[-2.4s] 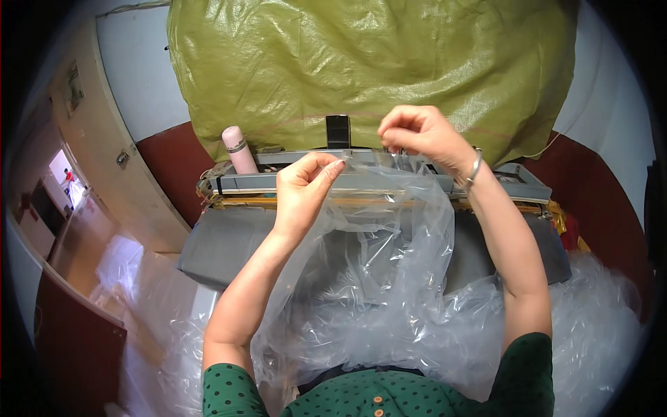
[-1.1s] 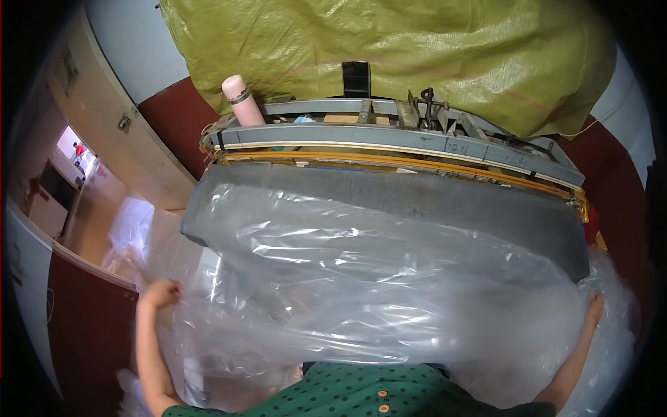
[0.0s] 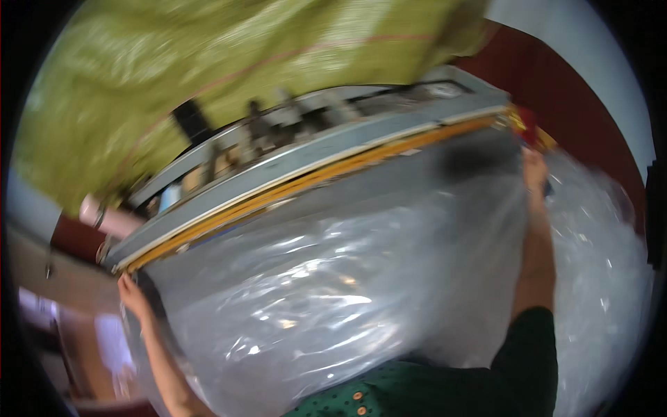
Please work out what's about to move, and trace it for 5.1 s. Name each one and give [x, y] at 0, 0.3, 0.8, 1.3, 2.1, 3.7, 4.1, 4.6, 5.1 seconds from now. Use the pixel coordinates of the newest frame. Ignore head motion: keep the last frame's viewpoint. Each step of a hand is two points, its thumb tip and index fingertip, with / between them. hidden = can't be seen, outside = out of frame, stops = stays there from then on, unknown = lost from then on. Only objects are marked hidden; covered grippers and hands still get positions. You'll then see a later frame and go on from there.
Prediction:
clear plastic sheet: [344, 287] [389, 269] [361, 266] [340, 320] [290, 350] [335, 286] [340, 272] [340, 278] [313, 291]
left hand: [125, 279]/[125, 277] [324, 254]/[331, 240] [452, 366]/[465, 351] outside/[324, 401] [74, 384]/[73, 382] [129, 272]/[136, 277] [138, 270]/[142, 274] [136, 272]/[135, 275] [140, 289]/[139, 287]
right hand: [527, 149]/[521, 147] [512, 144]/[511, 150] [507, 143]/[507, 149] [506, 140]/[506, 143] [503, 141]/[504, 146] [518, 127]/[520, 131] [471, 117]/[470, 121] [479, 116]/[481, 117] [443, 81]/[444, 77]

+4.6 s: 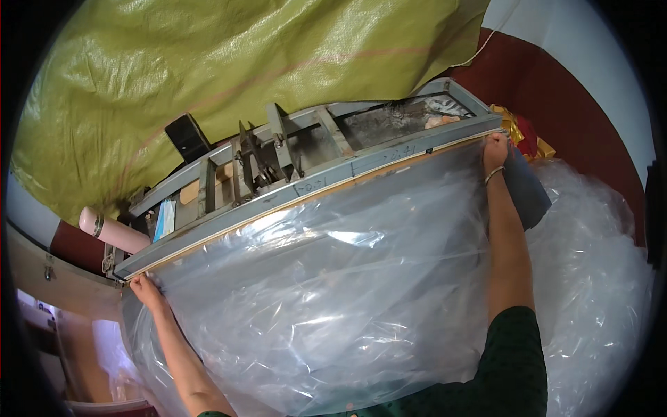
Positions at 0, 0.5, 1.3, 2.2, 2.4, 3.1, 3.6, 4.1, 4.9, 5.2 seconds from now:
clear plastic sheet: [339, 292] [313, 301] [310, 345] [279, 336] [299, 315] [344, 324] [341, 377] [321, 366] [279, 363] [299, 330]
left hand: [143, 269]/[142, 272] [146, 287]/[145, 286] [239, 397]/[235, 393] [97, 330]/[91, 330] [150, 316]/[135, 309] [347, 400]/[340, 387] outside outside [70, 375]/[62, 367] [190, 374]/[166, 347]
right hand: [491, 132]/[493, 134] [453, 100]/[455, 95] [419, 195]/[425, 195] [533, 168]/[540, 174] [531, 172]/[537, 178] [528, 172]/[533, 175] [523, 170]/[526, 173] [529, 172]/[532, 175] [520, 166]/[524, 161] [529, 173]/[531, 173]

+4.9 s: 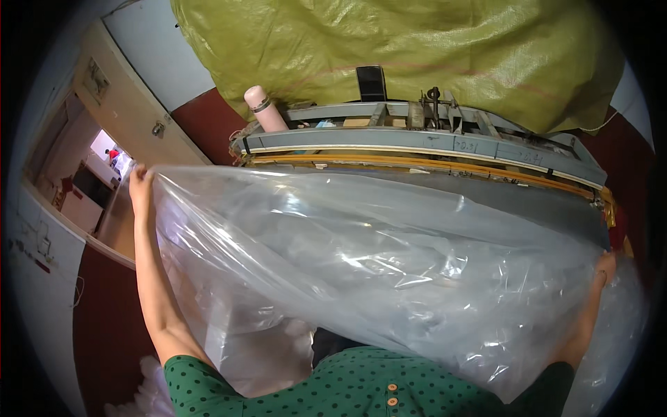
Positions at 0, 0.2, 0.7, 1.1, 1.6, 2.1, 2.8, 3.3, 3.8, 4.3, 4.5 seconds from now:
clear plastic sheet: [380, 261] [389, 269] [390, 272] [392, 274] [393, 273] [395, 277] [440, 262] [440, 245] [427, 249] [399, 251] [362, 255]
left hand: [145, 181]/[142, 172] [273, 246]/[274, 210] [305, 189]/[300, 189] [313, 199]/[313, 208] [301, 206]/[298, 206] [314, 190]/[310, 187] [268, 164]/[270, 167] [272, 159]/[272, 163] [267, 160]/[265, 162] [264, 178]/[262, 176] [240, 195]/[238, 193]
right hand: [607, 248]/[612, 246] [611, 260]/[613, 262] [612, 255]/[614, 263] [613, 260]/[615, 267] [614, 262]/[614, 268] [621, 271]/[619, 276] [609, 228]/[608, 229] [590, 197]/[591, 204] [596, 205]/[597, 206] [527, 118]/[531, 114] [353, 162]/[359, 142]

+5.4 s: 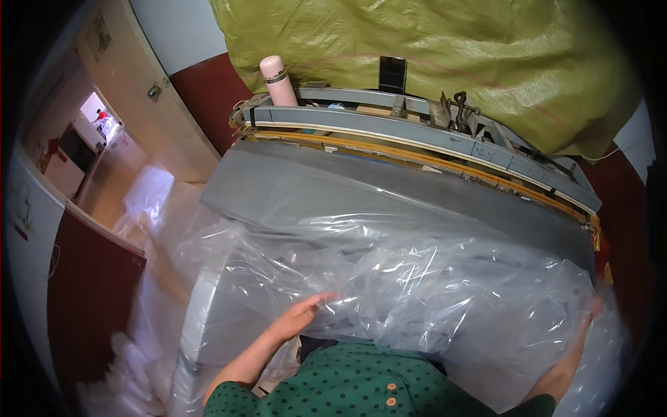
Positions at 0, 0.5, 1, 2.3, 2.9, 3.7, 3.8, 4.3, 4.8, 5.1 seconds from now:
clear plastic sheet: [406, 287] [399, 252] [399, 269] [407, 266] [431, 266] [433, 248] [431, 248] [422, 252] [411, 279] [418, 270]
left hand: [323, 319]/[331, 298] [211, 180]/[207, 155] [263, 228]/[262, 228] [322, 166]/[319, 160] [311, 137]/[309, 140] [270, 136]/[268, 141] [264, 138]/[263, 141] [271, 157]/[269, 157] [369, 178]/[366, 183] [364, 179]/[357, 183]
right hand: [586, 283]/[586, 292] [583, 270]/[582, 279] [584, 268]/[584, 278] [588, 267]/[585, 274] [605, 263]/[601, 262] [570, 213]/[571, 219] [572, 215]/[572, 219] [569, 220]/[574, 220] [556, 347]/[555, 352] [575, 229]/[574, 222]

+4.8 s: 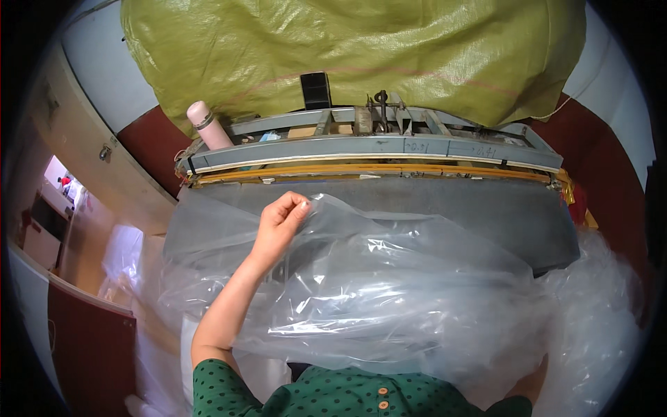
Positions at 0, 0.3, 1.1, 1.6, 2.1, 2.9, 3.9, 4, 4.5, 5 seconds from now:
clear plastic sheet: [380, 287] [368, 285] [334, 293] [371, 285] [359, 277] [357, 281] [411, 288] [410, 287] [400, 308] [379, 309]
left hand: [303, 204]/[304, 209] [294, 209]/[289, 214] [292, 231]/[281, 205] [287, 341]/[290, 335] [213, 187]/[189, 178] [199, 209]/[188, 198] [411, 354]/[415, 343] [416, 358]/[422, 349] [326, 362]/[328, 332] [141, 239]/[147, 244]
right hand: [556, 310]/[555, 315] [538, 199]/[536, 191] [319, 205]/[312, 204] [560, 221]/[558, 221] [560, 223]/[561, 227] [572, 227]/[572, 232] [572, 225]/[572, 231] [571, 224]/[571, 229] stops

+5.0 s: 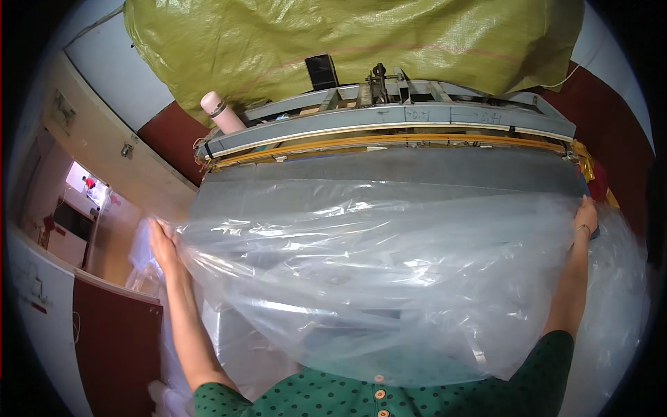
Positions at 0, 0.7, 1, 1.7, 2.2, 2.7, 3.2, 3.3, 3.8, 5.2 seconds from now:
clear plastic sheet: [380, 276] [392, 273] [392, 271] [399, 268] [402, 227] [401, 226] [375, 237] [364, 234] [374, 244] [362, 249]
left hand: [159, 220]/[164, 224] [289, 224]/[287, 201] [284, 200]/[281, 200] [288, 178]/[285, 178] [246, 162]/[247, 167] [243, 163]/[240, 164] [242, 172]/[238, 171] [230, 182]/[224, 181] [230, 249]/[224, 238] [222, 271]/[230, 268]
right hand: [585, 195]/[586, 199] [588, 198]/[589, 202] [589, 200]/[591, 200] [599, 208]/[598, 209] [551, 150]/[550, 156] [556, 152]/[558, 155] [497, 104]/[501, 102] [431, 111]/[435, 105] [473, 180]/[479, 182] [536, 192]/[542, 200]

